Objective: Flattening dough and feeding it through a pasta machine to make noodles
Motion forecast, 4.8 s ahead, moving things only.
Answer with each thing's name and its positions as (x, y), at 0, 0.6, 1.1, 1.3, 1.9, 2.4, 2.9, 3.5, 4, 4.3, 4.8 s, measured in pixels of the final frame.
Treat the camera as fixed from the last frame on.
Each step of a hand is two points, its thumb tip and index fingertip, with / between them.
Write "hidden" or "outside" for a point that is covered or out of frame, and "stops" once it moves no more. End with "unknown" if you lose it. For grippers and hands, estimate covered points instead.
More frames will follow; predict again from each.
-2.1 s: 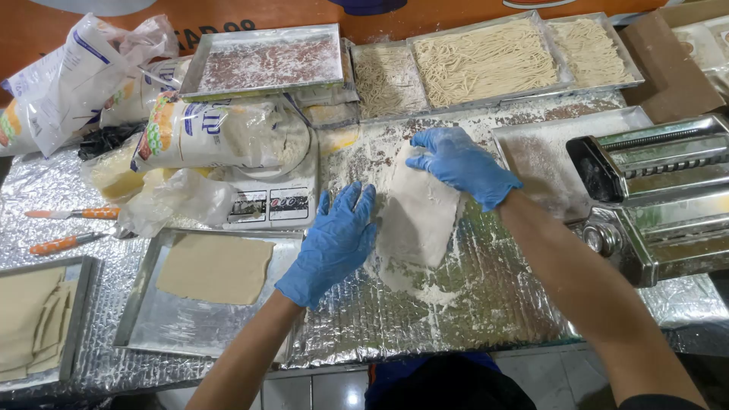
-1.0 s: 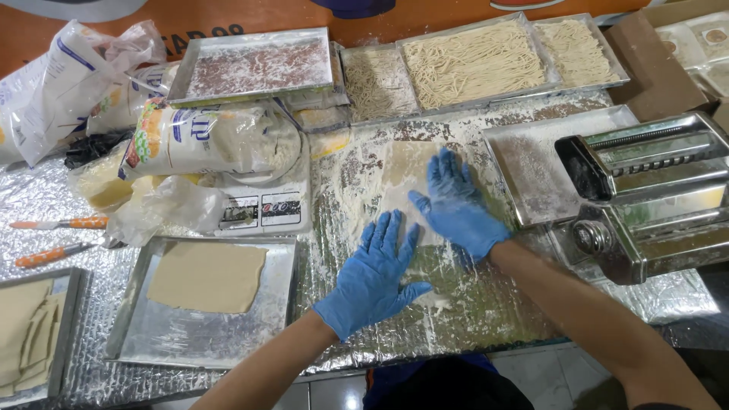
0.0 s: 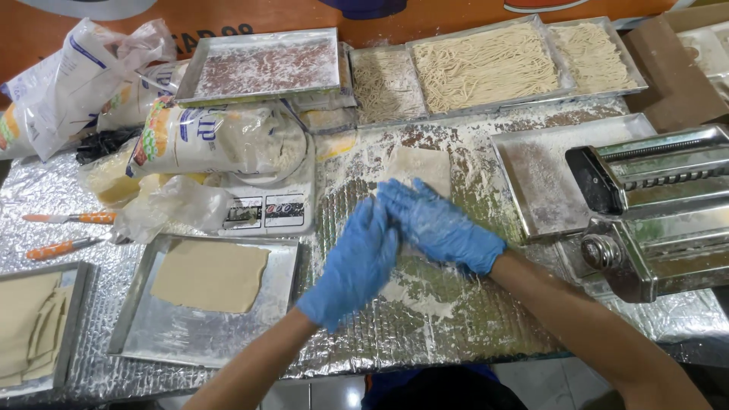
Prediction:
flour-dusted dough sheet: (418, 182) (413, 203) (415, 186) (408, 200) (412, 192) (411, 200) (414, 207) (412, 186) (414, 148) (415, 142) (435, 132)
left hand: (398, 237)/(387, 207) (426, 275)/(392, 230) (428, 272)/(400, 231) (404, 244)/(379, 211) (382, 237)/(364, 202) (407, 249)/(382, 211) (394, 250)/(374, 214) (373, 132)/(434, 155) (405, 112)/(439, 131) (407, 115)/(426, 124) (421, 120)/(440, 135)
right hand: (396, 222)/(379, 198) (399, 171)/(419, 140) (398, 227)/(394, 194) (396, 200)/(407, 163) (405, 256)/(400, 217) (403, 174)/(414, 141) (408, 167)/(416, 153) (415, 170)/(406, 177) (415, 167)/(406, 159) (430, 149)/(417, 149) (401, 148)/(397, 150)

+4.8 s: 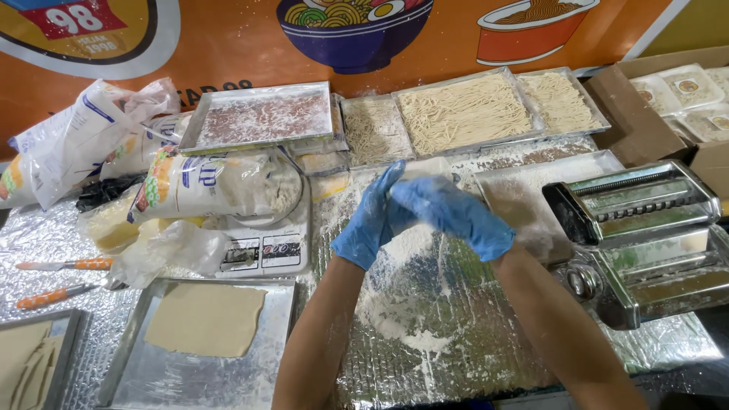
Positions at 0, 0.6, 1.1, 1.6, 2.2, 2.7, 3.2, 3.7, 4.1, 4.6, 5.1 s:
flour-dusted dough sheet: (419, 177) (406, 206) (402, 196) (407, 191) (398, 197) (403, 195) (411, 192) (401, 190) (388, 162) (414, 161) (403, 187)
left hand: (406, 166)/(425, 179) (405, 156)/(417, 168) (414, 230)/(416, 185) (393, 172)/(399, 177) (413, 157)/(423, 170) (378, 182)/(392, 181) (423, 178)/(420, 156) (385, 193)/(389, 167) (355, 170)/(357, 141) (366, 163)/(383, 170) (384, 201)/(401, 187)
right hand: (389, 192)/(385, 193) (409, 165)/(408, 161) (378, 210)/(377, 188) (428, 155)/(431, 145) (414, 182)/(408, 191) (418, 171)/(408, 175) (416, 152)/(383, 155) (432, 163)/(403, 161) (455, 147)/(443, 126) (437, 145)/(433, 146) (438, 143)/(416, 149)

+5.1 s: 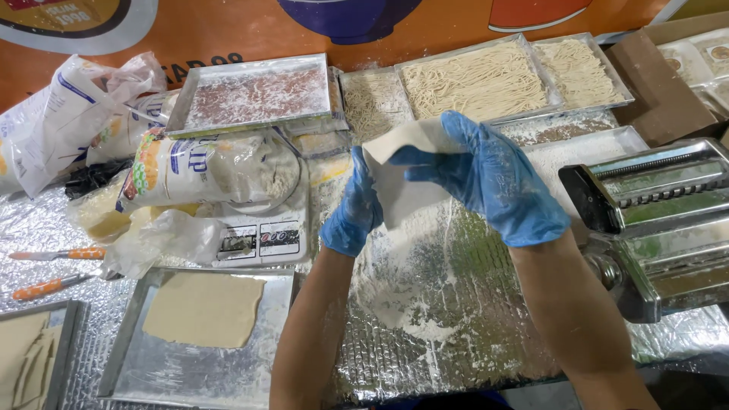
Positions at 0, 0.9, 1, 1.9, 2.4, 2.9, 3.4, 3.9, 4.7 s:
flour-dusted dough sheet: (408, 169) (402, 160) (392, 162) (423, 164) (399, 154) (422, 151) (396, 144) (402, 185) (406, 184)
left hand: (387, 182)/(405, 168) (373, 129)/(412, 134) (375, 130)/(407, 131) (403, 157)/(415, 176) (380, 134)/(398, 142) (392, 151)/(416, 167) (372, 161)/(372, 147) (384, 162)/(391, 143) (358, 192)/(392, 169)
right hand: (447, 121)/(422, 128) (391, 202)/(388, 204) (412, 163)/(414, 169) (375, 205)/(368, 195) (400, 180)/(395, 186) (387, 178)/(377, 180) (413, 141)/(413, 146) (415, 150)/(413, 161) (414, 152)/(415, 171)

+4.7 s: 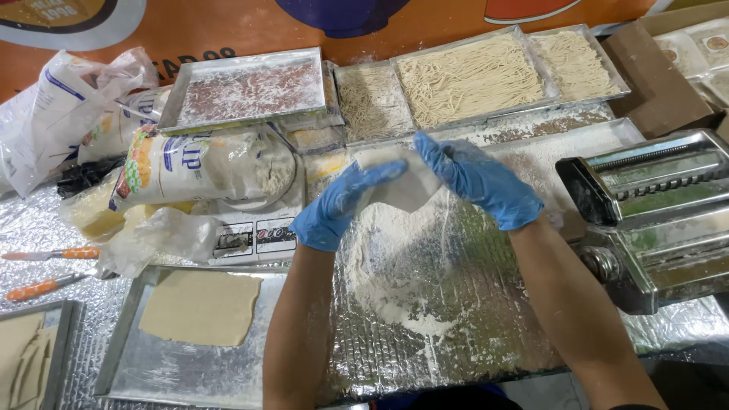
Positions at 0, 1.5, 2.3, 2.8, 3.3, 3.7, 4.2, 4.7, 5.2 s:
flour-dusted dough sheet: (404, 180) (400, 169) (386, 150) (381, 150) (402, 190) (405, 180) (371, 149) (384, 150) (404, 147)
left hand: (356, 188)/(390, 165) (381, 131)/(395, 132) (351, 126)/(368, 138) (345, 119)/(367, 126) (402, 122)/(422, 131) (392, 151)/(400, 152) (338, 113)/(357, 118) (351, 117)/(374, 123) (358, 121)/(390, 136)
right hand: (413, 147)/(413, 167) (404, 143)/(397, 157) (392, 211)/(392, 211) (434, 189)/(426, 187) (401, 145)/(392, 141) (407, 139)/(397, 142) (450, 86)/(427, 119) (428, 102)/(423, 109) (421, 116)/(420, 135)

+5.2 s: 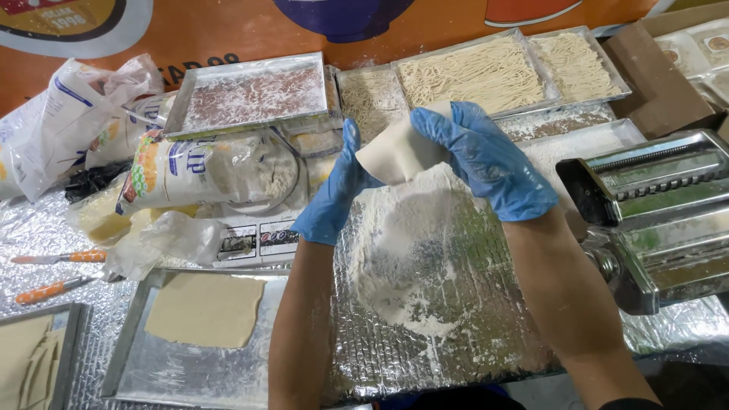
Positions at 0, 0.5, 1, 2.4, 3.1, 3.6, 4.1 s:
flour-dusted dough sheet: (403, 148) (400, 161) (407, 158) (667, 121) (677, 125) (643, 126) (655, 124)
pasta machine crank handle: hidden hidden outside outside outside (705, 123) outside
left hand: (357, 123)/(390, 137) (337, 153)/(389, 141) (390, 125)/(418, 129) (701, 105)/(694, 118) (716, 109)/(697, 130) (631, 136)/(630, 148) (683, 83)/(697, 78)
right hand: (419, 117)/(418, 136) (422, 90)/(395, 108) (446, 159)/(442, 146) outside outside (693, 90)/(711, 88) outside

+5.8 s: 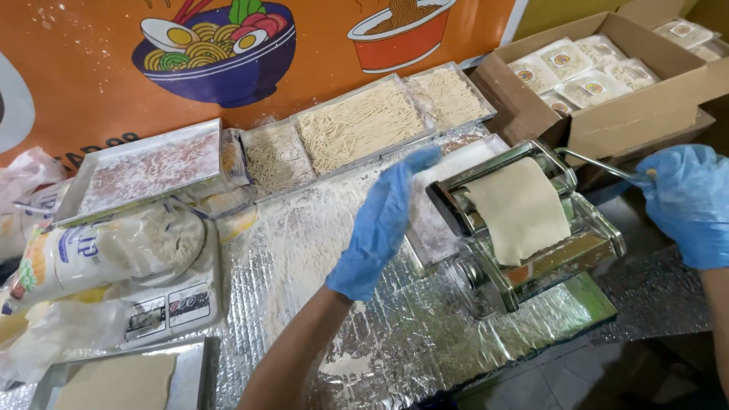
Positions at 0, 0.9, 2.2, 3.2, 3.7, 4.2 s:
flour-dusted dough sheet: (518, 210) (518, 210) (504, 188) (505, 170) (481, 156) (428, 170)
pasta machine crank handle: (612, 169) (621, 154) hidden hidden (561, 123) (598, 194)
left hand: (400, 166)/(429, 152) (428, 192)/(471, 203) (450, 242)/(456, 222) (426, 198)/(443, 190) (455, 169)/(470, 168) (436, 172)/(453, 170)
right hand: (637, 172)/(646, 170) (661, 139)/(670, 165) (556, 152)/(566, 145) (592, 187)/(597, 174) (583, 103)/(585, 99) (619, 206)/(619, 182)

